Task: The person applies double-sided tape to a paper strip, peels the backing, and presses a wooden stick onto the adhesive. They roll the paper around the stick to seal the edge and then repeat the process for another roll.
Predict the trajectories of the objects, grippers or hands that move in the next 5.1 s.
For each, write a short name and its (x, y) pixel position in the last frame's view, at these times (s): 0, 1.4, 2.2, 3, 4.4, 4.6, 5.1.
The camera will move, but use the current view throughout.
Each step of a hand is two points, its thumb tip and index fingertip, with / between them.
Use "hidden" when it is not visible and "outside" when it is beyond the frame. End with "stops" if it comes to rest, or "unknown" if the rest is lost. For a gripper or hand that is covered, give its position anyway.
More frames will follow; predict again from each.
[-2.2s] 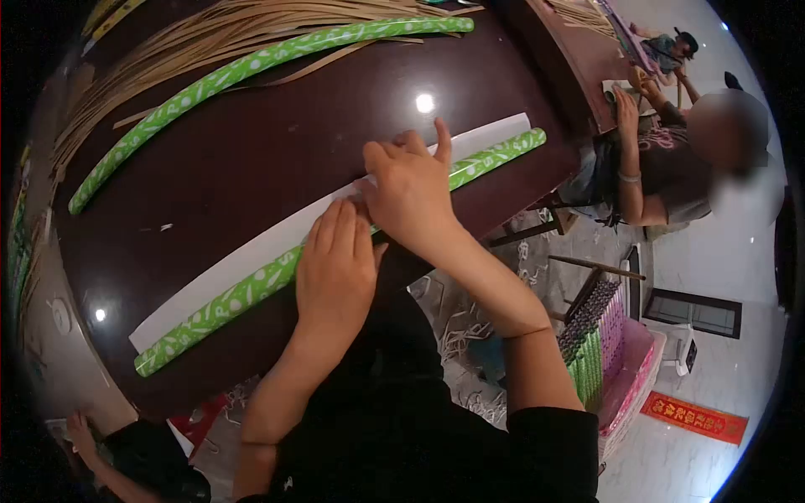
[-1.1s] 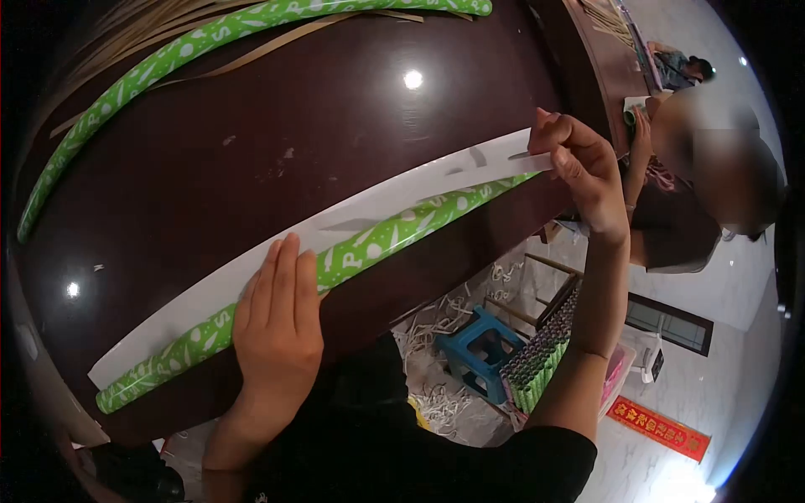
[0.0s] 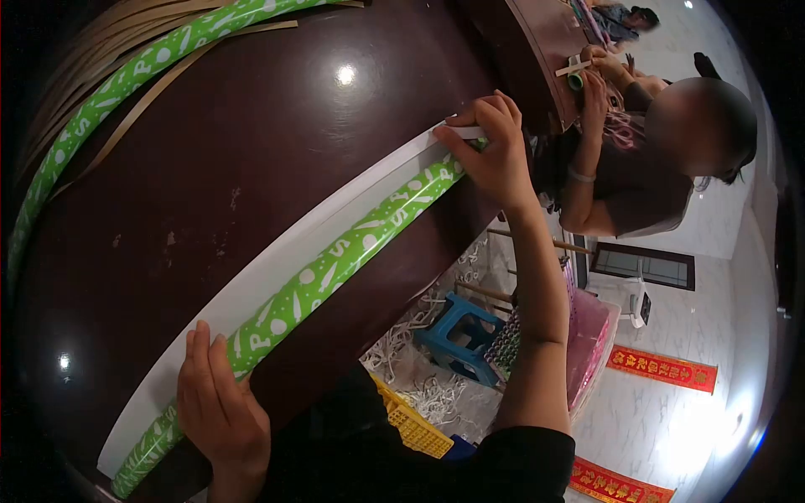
green patterned paper roll: (302, 283) (281, 303) (292, 292) (335, 269) (335, 266) (329, 266) (327, 283)
white double-sided tape roll: (475, 131) (456, 133) hidden (521, 118) (498, 113) (496, 105) (493, 103)
left hand: (236, 364)/(211, 338) (240, 375)/(215, 341) (427, 209)/(435, 167) (422, 214)/(434, 164) (422, 207)/(433, 162) (424, 207)/(433, 161) (432, 209)/(445, 165)
right hand: (442, 135)/(456, 127) (439, 132)/(452, 125) (443, 134)/(454, 125) (495, 125)/(507, 113) (483, 119)/(497, 114) (494, 119)/(497, 109) (499, 127)/(497, 110)

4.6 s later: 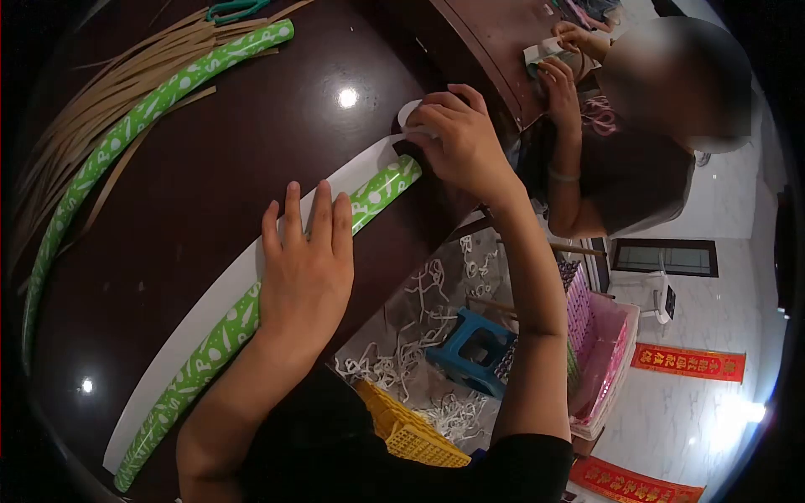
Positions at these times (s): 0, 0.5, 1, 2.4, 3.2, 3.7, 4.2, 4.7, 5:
green patterned paper roll: (249, 302) (241, 317) (233, 324) (234, 297) (229, 304) (214, 332) (213, 362) (155, 402) (139, 463)
left hand: (339, 240)/(338, 195) (341, 243)/(342, 198) (351, 242)/(346, 204) (385, 146)/(375, 143) (380, 143)/(376, 147) (387, 146)/(377, 137) (216, 416)/(182, 399) (135, 465)/(117, 455) (135, 472)/(120, 464)
right hand: (418, 134)/(417, 122) (425, 141)/(416, 124) (399, 204)/(390, 183) (405, 148)/(409, 140) (416, 144)/(413, 120) (353, 262)/(340, 227) (341, 246)/(323, 217) (349, 227)/(314, 196) (113, 472)/(98, 463)

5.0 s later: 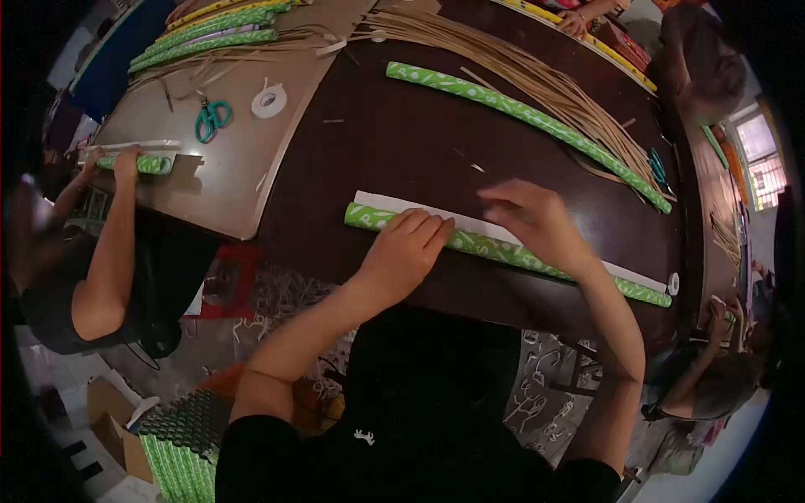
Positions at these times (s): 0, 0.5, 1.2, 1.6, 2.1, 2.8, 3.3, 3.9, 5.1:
green patterned paper roll: (516, 253) (498, 250) (490, 252) (484, 251) (479, 250) (475, 252) stops
left hand: (430, 243)/(450, 224) (429, 245)/(449, 226) (386, 212)/(386, 187) (351, 205)/(343, 174) (349, 204)/(330, 171) (351, 207)/(320, 170) stops
right hand: (493, 219)/(483, 195) (375, 201)/(373, 188) (364, 196)/(362, 183) (364, 196)/(362, 184) (371, 200)/(373, 195) (365, 200)/(369, 195) stops

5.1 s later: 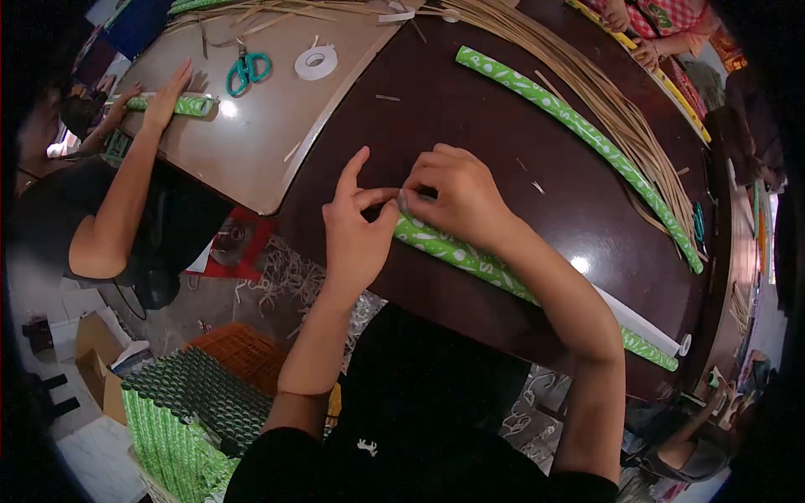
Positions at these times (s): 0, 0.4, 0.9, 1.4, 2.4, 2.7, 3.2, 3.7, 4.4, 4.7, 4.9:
green patterned paper roll: (518, 283) (523, 282) (518, 283) (525, 282) (537, 286) (541, 287) (530, 286) (533, 287) (540, 287) (552, 294) (558, 299)
white tape backing strip: hidden hidden hidden (414, 188) (404, 199) (448, 191) hidden hidden hidden hidden (447, 212)
left hand: (395, 205)/(367, 152) (390, 204)/(367, 151) (392, 205)/(367, 152) (390, 204)/(374, 155) (435, 253)/(444, 225) (428, 255)/(443, 225) (434, 256)/(441, 227) (429, 254)/(442, 226) (430, 255)/(446, 228) (435, 256)/(454, 226) (424, 253)/(454, 226)
right hand: (409, 200)/(415, 194) (417, 193)/(420, 186) (408, 199)/(414, 189) (423, 184)/(424, 179) (421, 188)/(429, 179) (475, 167)/(485, 170) (410, 172)/(397, 161) (423, 174)/(409, 163) (437, 185)/(416, 170) (464, 206)/(444, 205) (500, 220)/(492, 216)

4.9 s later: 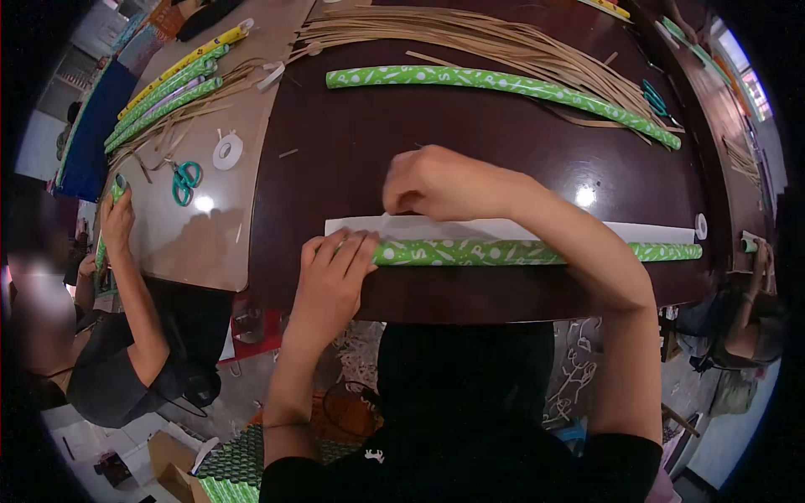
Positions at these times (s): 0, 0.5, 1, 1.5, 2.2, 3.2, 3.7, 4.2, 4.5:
green patterned paper roll: (509, 251) (551, 250) (574, 245) (584, 245) (578, 244) hidden hidden (541, 252) (536, 252)
white tape backing strip: (390, 219) (636, 216) (672, 223) (696, 245) (667, 274) (687, 300) stops
thin flat wooden stick: hidden hidden hidden hidden hidden (490, 24) outside (625, 67) (640, 65)
right hand: (405, 210)/(396, 210) (703, 210)/(702, 207) (738, 228)/(739, 224) (742, 262)/(743, 261) (720, 278)/(721, 270) (502, 43)/(501, 36) (524, 16)/(527, 15) (608, 98)/(610, 92) (613, 99)/(609, 87)

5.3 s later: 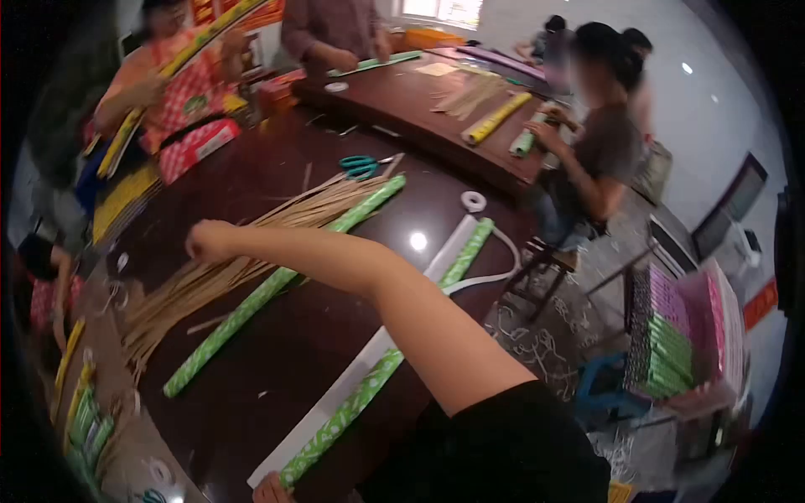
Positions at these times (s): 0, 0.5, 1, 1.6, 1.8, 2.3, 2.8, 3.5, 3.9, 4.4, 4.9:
green patterned paper roll: (384, 365) (380, 365) (376, 365) (311, 446) (295, 457) (287, 466) (284, 472) (293, 473) (278, 494) stops
thin flat wooden stick: (195, 262) hidden hidden (261, 482) (245, 473) (255, 480) stops

